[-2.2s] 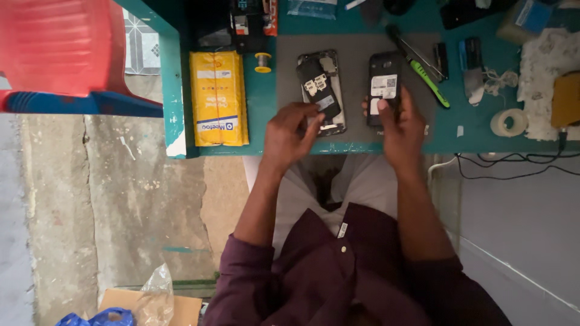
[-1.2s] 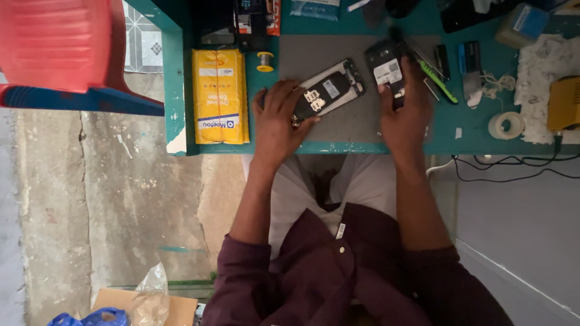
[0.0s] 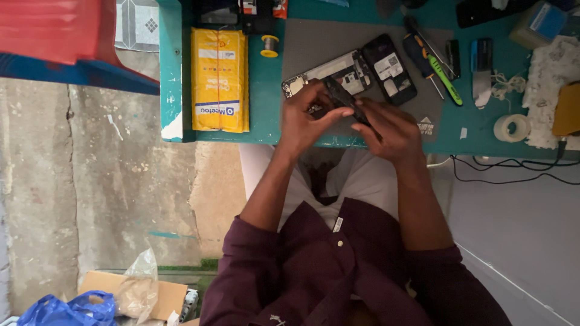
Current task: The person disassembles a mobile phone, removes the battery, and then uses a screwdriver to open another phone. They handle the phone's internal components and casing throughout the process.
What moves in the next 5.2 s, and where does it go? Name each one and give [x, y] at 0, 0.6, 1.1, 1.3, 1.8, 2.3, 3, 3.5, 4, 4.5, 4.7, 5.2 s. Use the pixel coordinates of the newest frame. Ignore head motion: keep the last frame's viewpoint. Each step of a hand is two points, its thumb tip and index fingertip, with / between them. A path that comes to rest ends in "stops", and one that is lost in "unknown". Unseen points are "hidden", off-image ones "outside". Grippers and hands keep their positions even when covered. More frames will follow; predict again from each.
keypad phone body: [345, 100] [340, 108] [360, 125] [364, 127] [367, 130] [370, 127] [351, 111] [350, 110] [351, 110] [350, 110] [349, 111] [351, 97]
left hand: [350, 112]/[338, 79] [352, 129]/[339, 82] [360, 137]/[362, 101] [362, 137]/[367, 104] [363, 138]/[370, 108] [366, 138]/[368, 109] [357, 129]/[343, 94] [357, 129]/[344, 93] [357, 129]/[344, 95] [357, 127]/[344, 95] [357, 127]/[343, 96] [360, 112]/[338, 84]
right hand: [352, 122]/[361, 103] [351, 125]/[357, 103] [372, 132]/[375, 116] [372, 133]/[378, 116] [373, 135]/[378, 112] [378, 132]/[381, 112] [371, 128]/[374, 114] [365, 123]/[370, 111] [364, 125]/[370, 113] [362, 124]/[367, 108] [362, 123]/[368, 107] [366, 115]/[371, 99]

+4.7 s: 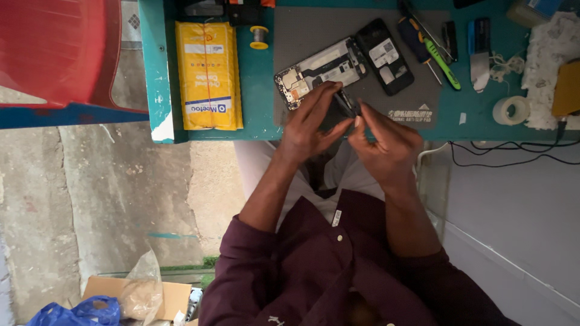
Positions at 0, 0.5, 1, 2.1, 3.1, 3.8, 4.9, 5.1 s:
keypad phone body: [344, 103] [346, 88] [352, 81] [340, 89] [344, 94] [311, 103] [302, 107] [303, 108]
left hand: [354, 118]/[338, 88] [355, 104]/[332, 76] [330, 86]/[331, 67] [339, 96]/[333, 75] [347, 105]/[334, 77] [301, 113]/[311, 86] [286, 112]/[308, 84] [287, 111]/[308, 84]
right hand: [358, 116]/[364, 98] [362, 107]/[367, 89] [371, 107]/[375, 92] [360, 119]/[362, 104] [356, 123]/[356, 102] [340, 100]/[333, 46] outside [396, 52]/[418, 26]

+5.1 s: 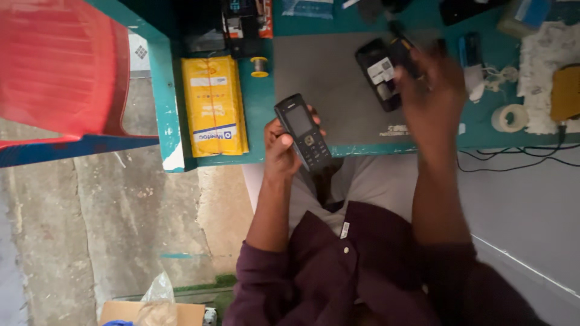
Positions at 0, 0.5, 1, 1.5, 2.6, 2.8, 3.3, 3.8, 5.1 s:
keypad phone body: [304, 133] [307, 132] [292, 140] [290, 144] [329, 112] [336, 106] [338, 110] [340, 112] [343, 116]
black smartphone with white label: [381, 74] [360, 46] [350, 40] stops
left hand: [289, 137]/[307, 109] [293, 137]/[310, 110] [279, 146]/[301, 115] [271, 149]/[297, 118] [328, 119]/[327, 97] [335, 112]/[332, 92] [339, 114]/[332, 89] [343, 116]/[331, 90] [349, 124]/[335, 94]
right hand: [391, 74]/[411, 50] [352, 78]/[374, 53] [310, 66]/[329, 42] [241, 33]/[260, 7] [356, 132]/[355, 109] [355, 131]/[355, 115] [355, 134]/[356, 119] [354, 127]/[352, 116] [353, 140]/[351, 127]

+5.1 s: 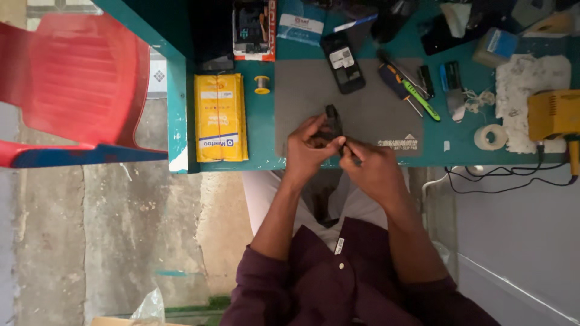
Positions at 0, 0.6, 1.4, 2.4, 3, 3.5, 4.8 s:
keypad phone body: [336, 130] [329, 129] [325, 129] [326, 128] [320, 125] [319, 121] [322, 120]
left hand: [342, 139]/[329, 113] [331, 134]/[326, 117] [325, 128]/[323, 118] [327, 129]/[323, 115] [313, 122]/[321, 120] [309, 114]/[322, 119] [316, 116]/[322, 119]

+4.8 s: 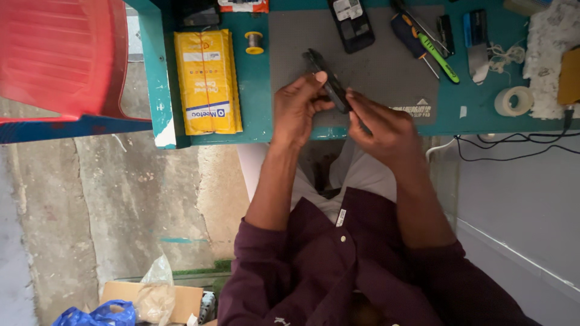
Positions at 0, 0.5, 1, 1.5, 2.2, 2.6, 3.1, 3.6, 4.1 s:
keypad phone body: [328, 81] [334, 85] [336, 87] [335, 88] [337, 90] [334, 92] [331, 92] [324, 93] [321, 94]
left hand: [321, 77]/[328, 79] [330, 82]/[333, 76] [331, 82]/[333, 73] [335, 87]/[331, 71] [336, 89]/[335, 76] [335, 92]/[334, 80] [324, 95]/[328, 82] [318, 95]/[320, 87] [315, 97]/[314, 91]
right hand: [353, 113]/[352, 95] [355, 115]/[354, 101] [355, 117]/[354, 100] [355, 120]/[354, 106] [357, 119]/[359, 106] [368, 108]/[367, 94] [378, 102]/[377, 91] [494, 204]/[514, 179] [494, 304]/[550, 296]

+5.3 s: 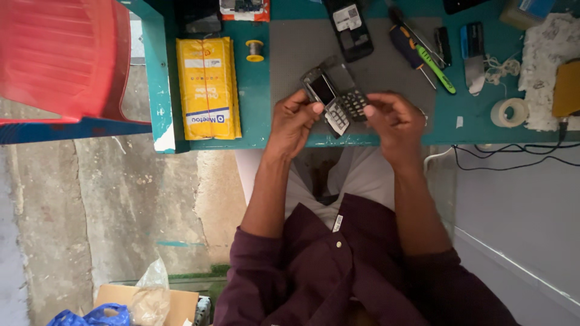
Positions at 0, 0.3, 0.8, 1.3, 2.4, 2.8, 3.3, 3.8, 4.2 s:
keypad phone body: [326, 101] [325, 102] [313, 105] [323, 100] [337, 104] [321, 97] [285, 101] [309, 91] [323, 91]
black phone front cover with keypad: [346, 89] [356, 86] [351, 84] [345, 84] [345, 84] [345, 84] [345, 84] [406, 58] [430, 65]
black smartphone with white label: [349, 25] [349, 25] [349, 25] [349, 25] [349, 25] [349, 25] [349, 25] [361, 21] [361, 20]
dark screwdriver with orange accents: [411, 53] [411, 53] [411, 53] [411, 53] [411, 53] [403, 45] [384, 64] [374, 101] [397, 105]
left hand: [321, 106]/[324, 91] [318, 106]/[324, 86] [299, 105]/[321, 84] [309, 98]/[328, 85] [333, 111]/[332, 82] [317, 100]/[310, 73] [273, 105]/[270, 81] [294, 98]/[300, 71] [310, 104]/[327, 73]
right hand: [365, 109]/[369, 97] [379, 101]/[379, 94] [368, 98]/[371, 88] [364, 102]/[369, 90] [345, 108]/[353, 91] [387, 68]/[399, 46] [374, 79]/[385, 65] [374, 101]/[373, 86] [400, 99]/[402, 86]

